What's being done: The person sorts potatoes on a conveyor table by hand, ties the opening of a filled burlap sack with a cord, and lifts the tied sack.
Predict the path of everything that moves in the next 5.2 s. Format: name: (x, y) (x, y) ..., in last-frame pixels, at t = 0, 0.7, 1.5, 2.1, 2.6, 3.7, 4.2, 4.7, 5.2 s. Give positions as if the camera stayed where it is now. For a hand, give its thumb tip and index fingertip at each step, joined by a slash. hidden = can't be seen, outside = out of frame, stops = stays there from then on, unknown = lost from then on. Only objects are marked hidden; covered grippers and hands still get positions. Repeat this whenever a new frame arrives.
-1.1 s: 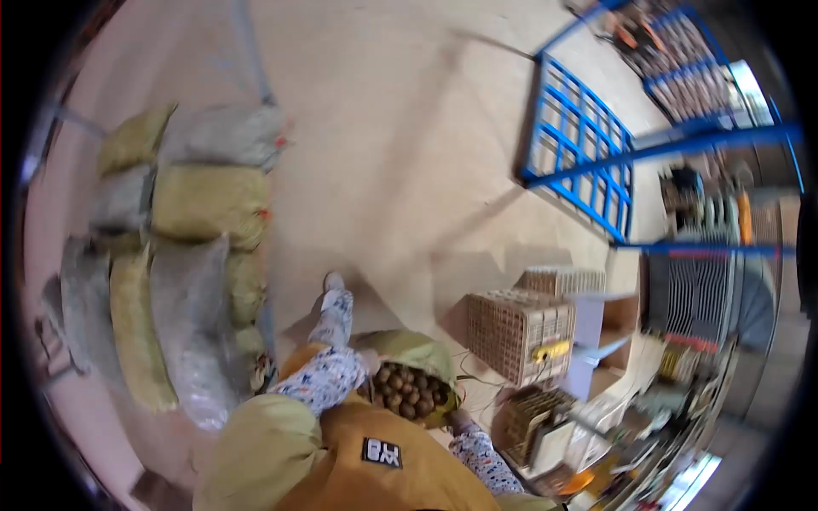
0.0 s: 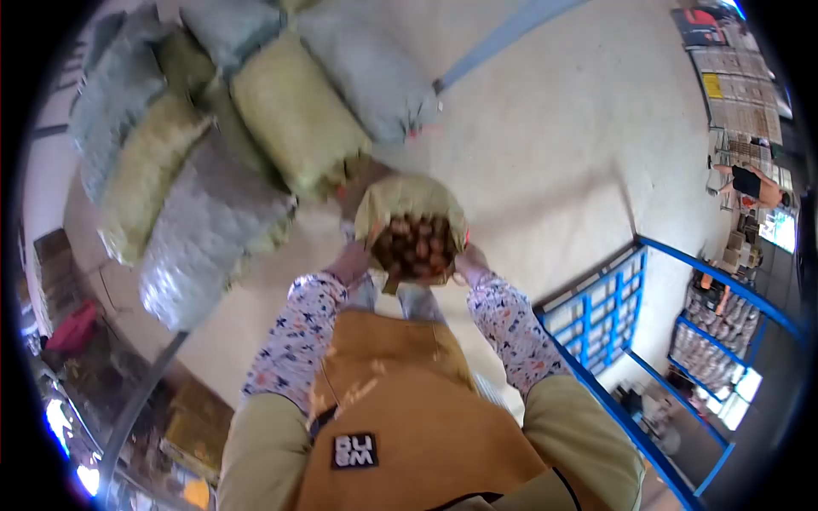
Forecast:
olive-green woven sack of potatoes: (409, 224) (406, 182) (402, 170) (403, 211) (401, 212) (398, 206) (399, 202) (399, 204) (389, 200)
red cord: (465, 239) (445, 197) (410, 189) (419, 272) (424, 265) (400, 239) (394, 240) (440, 214) (404, 221)
left hand: (364, 252)/(363, 245) (406, 222)/(410, 229) (416, 217)/(412, 222) (424, 299)/(422, 288) (420, 282)/(410, 270) (376, 269)/(363, 281) (363, 252)/(355, 265) (418, 235)/(424, 223) (412, 251)/(415, 241)
right hand: (464, 254)/(463, 250) (453, 224)/(438, 237) (441, 262)/(438, 251) (427, 268)/(419, 260) (410, 261)/(416, 287) (423, 203)/(431, 218) (426, 206)/(443, 221) (417, 214)/(418, 220) (388, 213)/(384, 212)

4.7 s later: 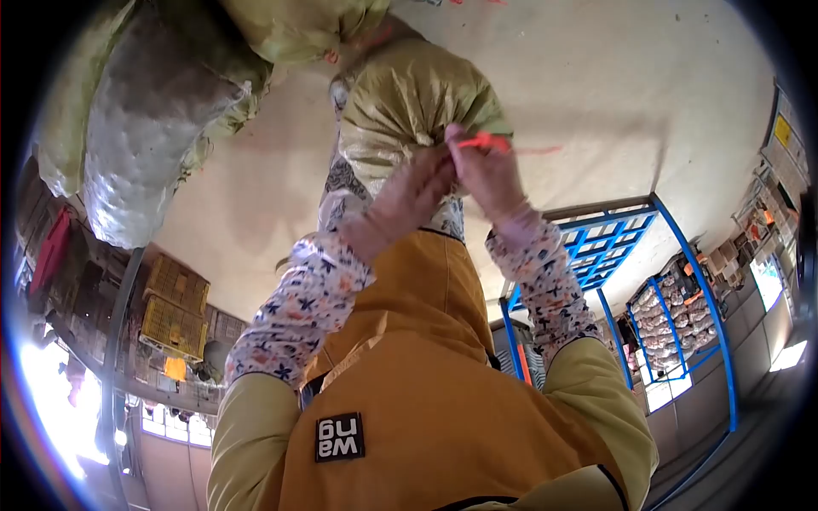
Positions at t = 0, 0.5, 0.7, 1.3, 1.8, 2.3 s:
olive-green woven sack of potatoes: (419, 112) (404, 106) (417, 107) (420, 103) (424, 104) (431, 116)
red cord: (481, 143) (421, 135) (399, 134) (415, 138) (425, 178) (439, 163)
left hand: (440, 169)/(453, 150) (424, 182)/(429, 164) (419, 165)/(421, 154) (411, 172)/(411, 153) (412, 201)/(406, 193) (379, 123)/(352, 87)
right hand: (447, 137)/(444, 145) (400, 145)/(393, 138) (417, 189)/(434, 134) (417, 187)/(423, 169) (427, 175)/(422, 168) (515, 178)/(506, 162)

